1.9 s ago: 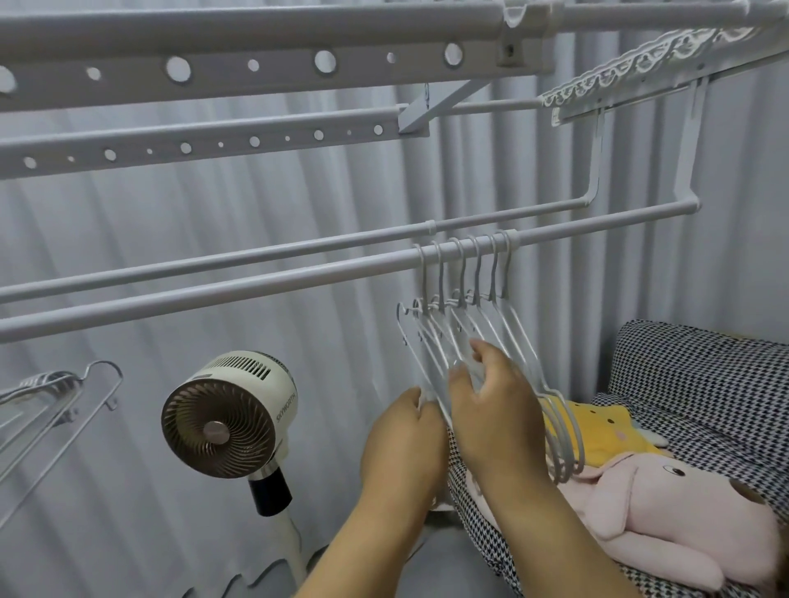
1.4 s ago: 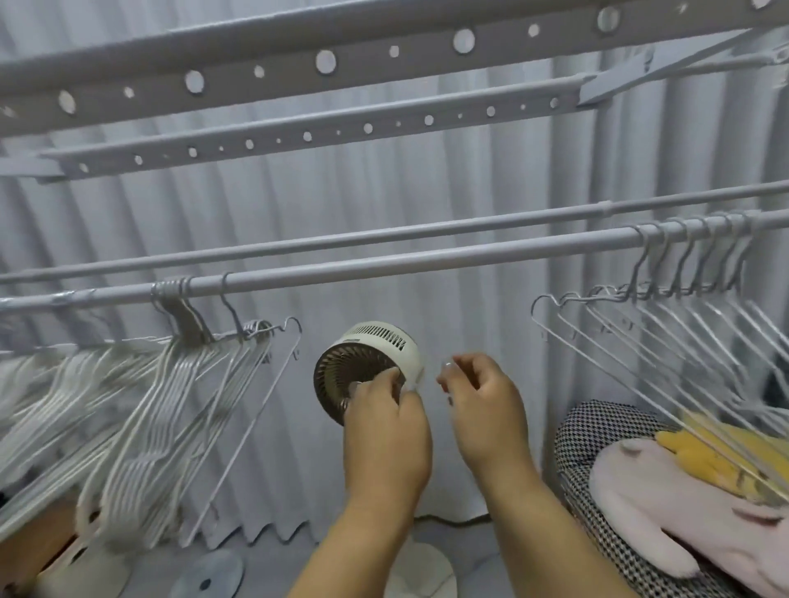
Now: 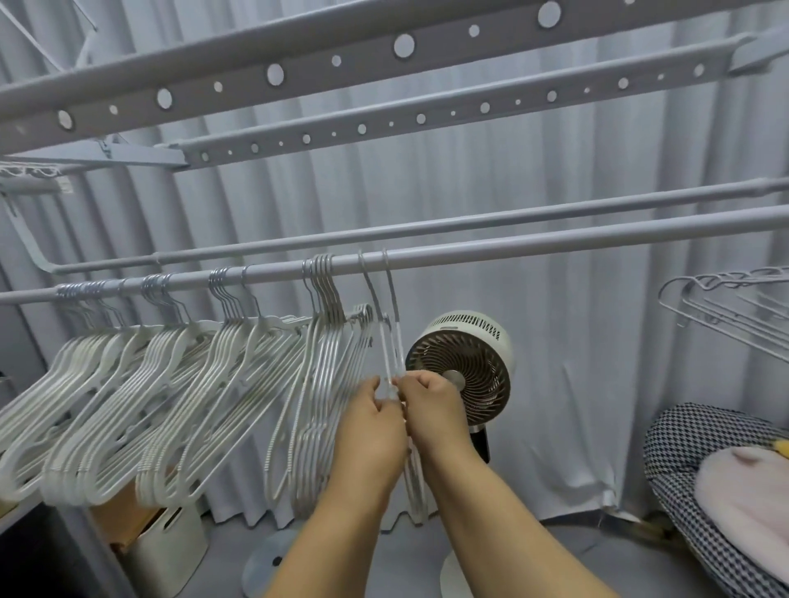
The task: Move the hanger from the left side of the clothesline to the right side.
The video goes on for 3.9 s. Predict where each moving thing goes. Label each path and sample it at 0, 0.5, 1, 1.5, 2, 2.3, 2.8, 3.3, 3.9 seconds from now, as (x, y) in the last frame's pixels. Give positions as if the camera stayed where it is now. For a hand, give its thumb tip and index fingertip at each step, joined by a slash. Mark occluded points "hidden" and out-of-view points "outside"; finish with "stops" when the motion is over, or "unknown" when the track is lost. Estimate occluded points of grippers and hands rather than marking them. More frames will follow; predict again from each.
grey metal hanger: (403, 376) (517, 386) (633, 380) (758, 374) outside outside outside outside outside
grey metal hanger: (387, 374) (452, 378) (573, 367) (694, 363) (764, 358) (768, 359) (775, 362) (762, 362) (747, 350)
left hand: (388, 393)/(375, 365) (469, 400)/(485, 353) (610, 403)/(590, 340) (753, 392)/(713, 330) outside outside outside outside outside/(735, 342)
right hand: (398, 382)/(389, 391) (517, 371)/(495, 359) (657, 356)/(635, 336) outside/(768, 325) outside outside outside outside outside

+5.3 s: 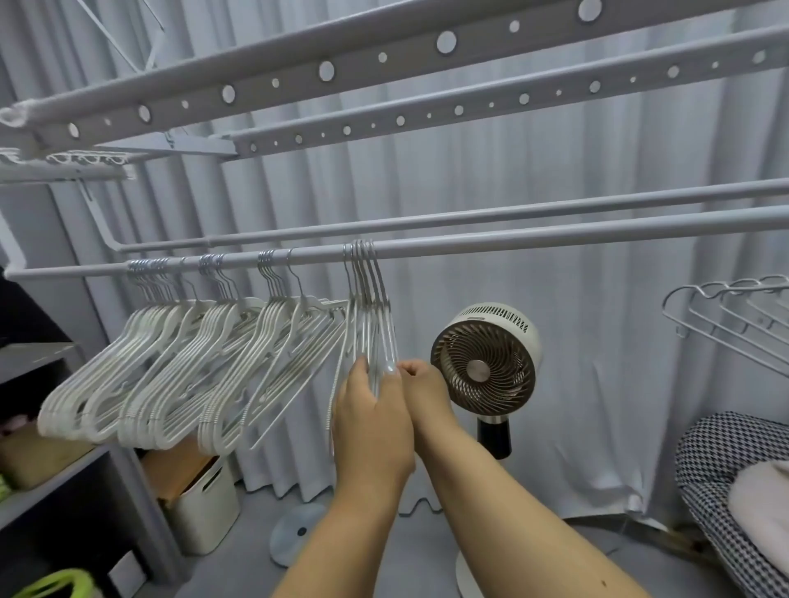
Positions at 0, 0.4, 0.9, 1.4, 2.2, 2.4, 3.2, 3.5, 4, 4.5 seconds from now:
grey metal hanger: (390, 351) (450, 349) (578, 361) (719, 363) outside outside outside outside outside outside
grey metal hanger: (376, 351) (426, 353) (509, 357) (626, 350) (758, 353) (774, 354) (784, 357) (783, 360) (776, 357) (755, 357)
left hand: (387, 362)/(361, 341) (438, 367)/(418, 351) (520, 376)/(526, 334) (638, 383)/(622, 326) outside/(766, 324) outside/(787, 323) outside outside outside/(776, 331) (724, 345)/(736, 381)
right hand: (386, 372)/(384, 379) (447, 376)/(441, 383) (568, 361)/(557, 335) (707, 362)/(699, 331) outside outside outside outside outside outside

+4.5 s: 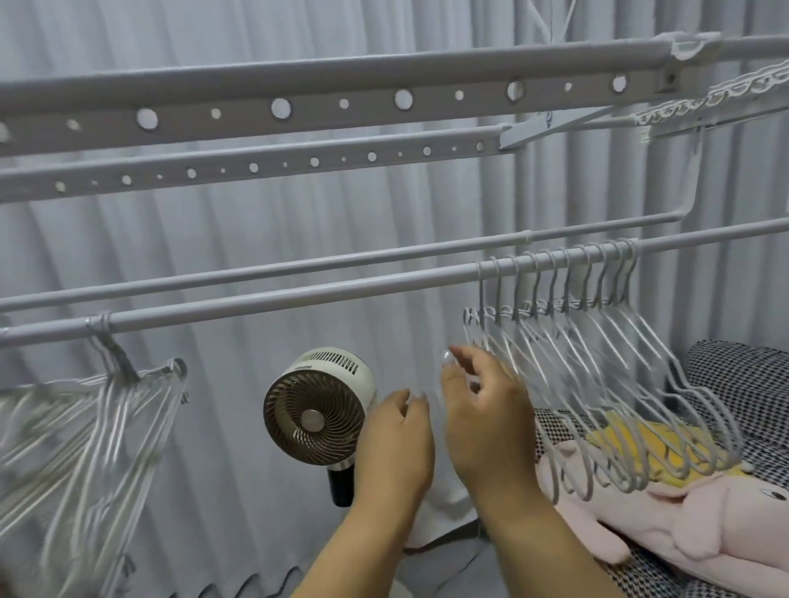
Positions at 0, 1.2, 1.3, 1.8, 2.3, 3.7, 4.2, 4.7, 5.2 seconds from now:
grey metal hanger: hidden (114, 448) (132, 439) (209, 425) (296, 422) (474, 395) stops
grey metal hanger: hidden (127, 444) (147, 434) (189, 430) (293, 413) (444, 388) stops
left hand: (418, 387)/(432, 415) (62, 481)/(70, 456) (85, 473)/(89, 445) (191, 463)/(170, 426) (274, 439)/(289, 404) (449, 418)/(433, 374) (448, 416)/(433, 372) (446, 414)/(434, 370) (445, 411)/(428, 387)
right hand: (448, 352)/(448, 340) (105, 480)/(106, 480) (116, 477)/(118, 474) (215, 449)/(202, 454) (306, 424)/(294, 400) (471, 394)/(469, 365) (471, 395)/(467, 365) (473, 395)/(465, 377) (471, 391)/(479, 375)

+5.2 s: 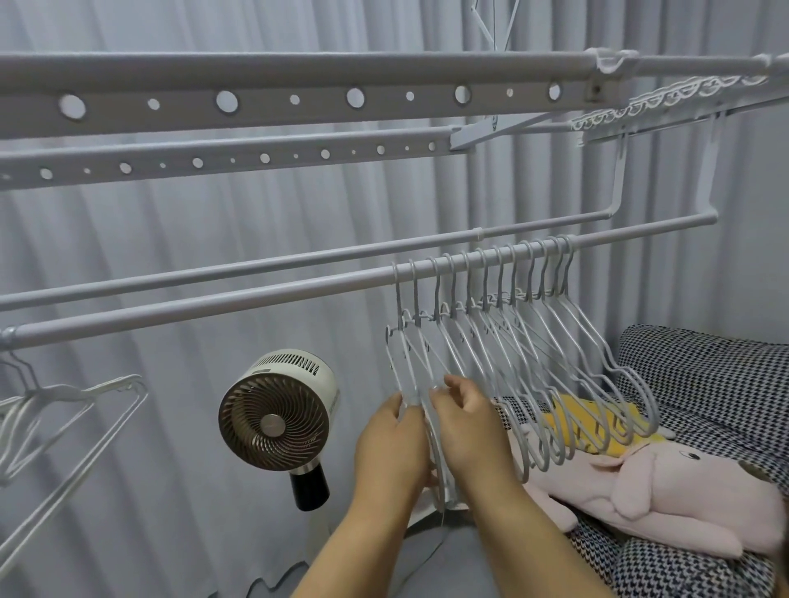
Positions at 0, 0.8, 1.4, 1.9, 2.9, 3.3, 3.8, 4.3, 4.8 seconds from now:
grey metal hanger: (434, 385) (408, 405) hidden hidden hidden hidden hidden hidden hidden
white plastic hanger: (64, 450) (64, 450) (64, 450) (42, 460) (146, 441) (249, 427) (336, 407) (374, 394) (389, 390)
white plastic hanger: (52, 444) (52, 444) (52, 444) (23, 465) (106, 456) (210, 433) (300, 410) (341, 396) (360, 391)
left hand: (411, 402)/(394, 381) (226, 438)/(248, 439) outside outside (70, 492)/(100, 454) (192, 459)/(226, 435) (287, 421)/(319, 412) (330, 402)/(341, 402) (353, 396)/(355, 378)
right hand: (435, 381)/(442, 366) (244, 408)/(244, 399) outside outside (114, 476)/(121, 443) (227, 444)/(229, 410) (326, 419)/(327, 387) (370, 403)/(372, 372) (384, 396)/(387, 369)

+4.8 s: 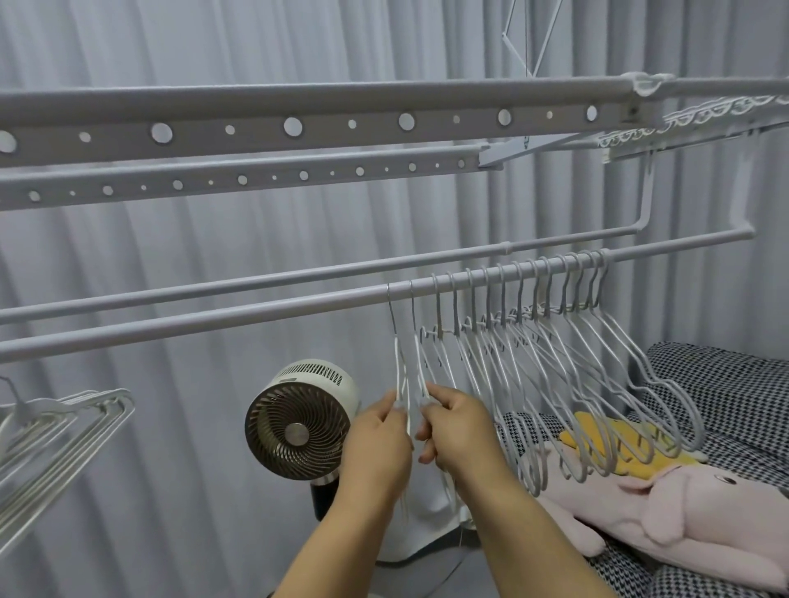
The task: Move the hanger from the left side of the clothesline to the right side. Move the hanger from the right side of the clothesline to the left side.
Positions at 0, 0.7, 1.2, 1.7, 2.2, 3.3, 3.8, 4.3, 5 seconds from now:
white plastic hanger: (402, 397) (410, 394) (410, 394) (423, 394) stops
white plastic hanger: (7, 488) (7, 488) (7, 488) (7, 488) (7, 488) (7, 488) outside outside (49, 492)
left hand: (399, 400)/(397, 384) (406, 401)/(405, 382) (404, 399)/(422, 424) (361, 423)/(373, 467) (232, 445)/(259, 475) outside outside outside (1, 524)/(17, 497)
right hand: (427, 402)/(427, 376) (437, 399)/(437, 372) (434, 391)/(451, 378) (378, 401)/(396, 386) (240, 438)/(256, 441) outside outside outside (24, 498)/outside

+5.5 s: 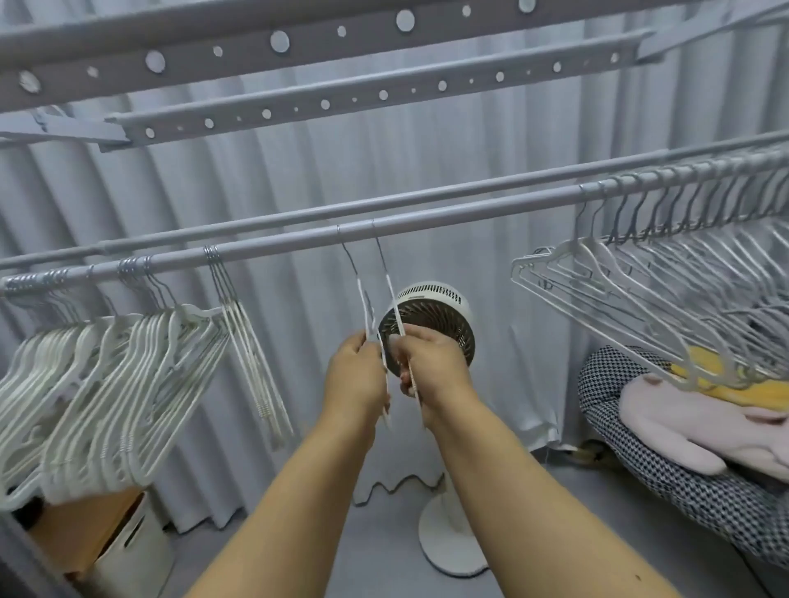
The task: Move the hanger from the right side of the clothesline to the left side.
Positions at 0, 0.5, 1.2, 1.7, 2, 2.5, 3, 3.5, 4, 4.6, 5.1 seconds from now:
white plastic hanger: (399, 327) (503, 313) (571, 302) (579, 301) (580, 302) (575, 301) (574, 308) stops
white plastic hanger: (371, 327) (469, 312) (545, 301) (541, 298) (543, 299) (543, 303) (542, 307) (547, 319) stops
left hand: (370, 343)/(391, 340) (467, 317)/(491, 332) (561, 304)/(580, 312) (558, 305)/(555, 303) (565, 301)/(574, 309) (566, 303)/(581, 327) (563, 305)/(583, 339) (463, 318)/(481, 354) (254, 366)/(271, 397) (189, 382)/(219, 405) (200, 376)/(222, 392)
right hand: (394, 345)/(387, 334) (503, 327)/(499, 313) (582, 311)/(572, 295) (594, 309)/(586, 288) (597, 309)/(588, 291) (599, 304)/(596, 291) (595, 294)/(602, 271) (489, 300)/(488, 286) (291, 381)/(293, 382) (206, 404)/(212, 419) (222, 395)/(226, 399)

